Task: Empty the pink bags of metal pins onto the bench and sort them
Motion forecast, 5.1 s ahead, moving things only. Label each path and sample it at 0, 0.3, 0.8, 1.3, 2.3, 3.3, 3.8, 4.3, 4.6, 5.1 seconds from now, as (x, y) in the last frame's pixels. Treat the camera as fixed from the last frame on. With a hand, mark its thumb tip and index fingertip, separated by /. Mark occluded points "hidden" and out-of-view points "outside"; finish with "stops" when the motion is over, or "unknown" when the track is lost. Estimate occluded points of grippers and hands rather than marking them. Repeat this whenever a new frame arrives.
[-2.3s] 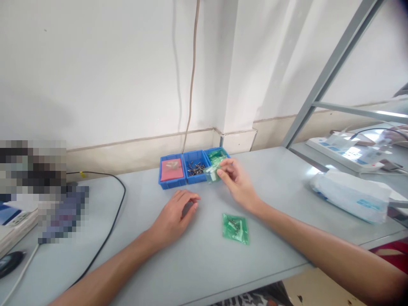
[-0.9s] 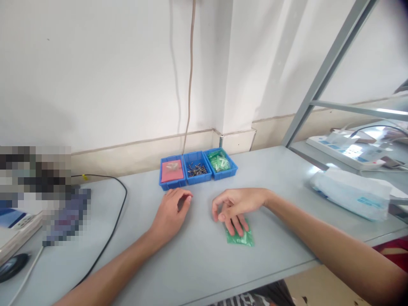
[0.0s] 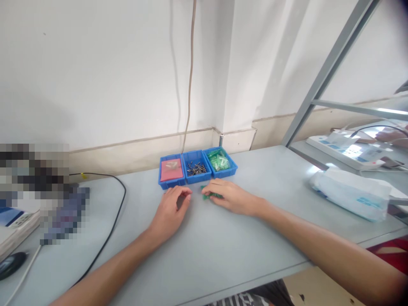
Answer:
green plastic bag of metal pins: (212, 195) (205, 195) (198, 198) stops
left hand: (188, 196)/(191, 196) (191, 200)/(193, 196) (195, 201)/(194, 197) (193, 201)/(192, 203) (194, 203)/(193, 200) (197, 204)/(196, 204) (194, 201)/(195, 201) (192, 200)/(190, 206) (189, 199)/(191, 202) (190, 198)/(189, 205)
right hand: (213, 197)/(201, 196) (207, 195)/(200, 196) (206, 195)/(207, 197) (204, 200)/(206, 196) (205, 198)/(206, 200) (206, 197)/(208, 199) (203, 202)/(217, 204) (203, 199)/(220, 204) (204, 199)/(220, 203) (202, 202)/(217, 205)

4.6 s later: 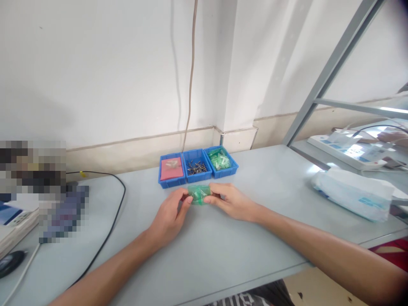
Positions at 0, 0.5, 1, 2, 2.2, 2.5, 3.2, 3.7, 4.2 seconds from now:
right hand: (204, 198)/(220, 203) (203, 202)/(218, 204) (207, 200)/(219, 203) (207, 200)/(219, 203) (207, 199)/(219, 202) (207, 199)/(218, 202) (205, 196)/(216, 201) (205, 204)/(214, 209) (206, 205)/(223, 209)

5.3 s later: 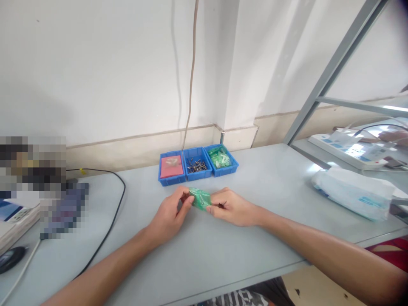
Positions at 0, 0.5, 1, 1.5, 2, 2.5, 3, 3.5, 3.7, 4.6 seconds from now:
right hand: (207, 208)/(224, 210) (207, 208)/(223, 211) (206, 208)/(222, 212) (206, 205)/(220, 209) (207, 199)/(219, 204) (208, 199)/(222, 204) (208, 197)/(220, 202) stops

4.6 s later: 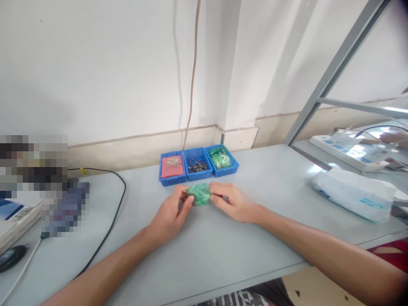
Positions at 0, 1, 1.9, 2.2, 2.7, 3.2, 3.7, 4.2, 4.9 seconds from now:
green plastic bag of metal pins: (200, 195) (200, 195) (198, 192) (197, 191) (198, 193) (202, 191) (205, 198) (197, 194) (199, 205)
left hand: (192, 198)/(192, 199) (192, 198)/(192, 200) (191, 195)/(191, 198) (188, 193)/(189, 197) (190, 192)/(190, 197) (192, 197)/(194, 198) (193, 203)/(201, 192) (189, 193)/(191, 200) (193, 197)/(187, 209)
right hand: (210, 196)/(221, 204) (210, 198)/(223, 204) (208, 193)/(207, 192) (207, 193)/(208, 189) (210, 193)/(202, 190) (206, 189)/(212, 194) (207, 189)/(221, 198) (209, 185)/(209, 189) (203, 222)/(204, 200)

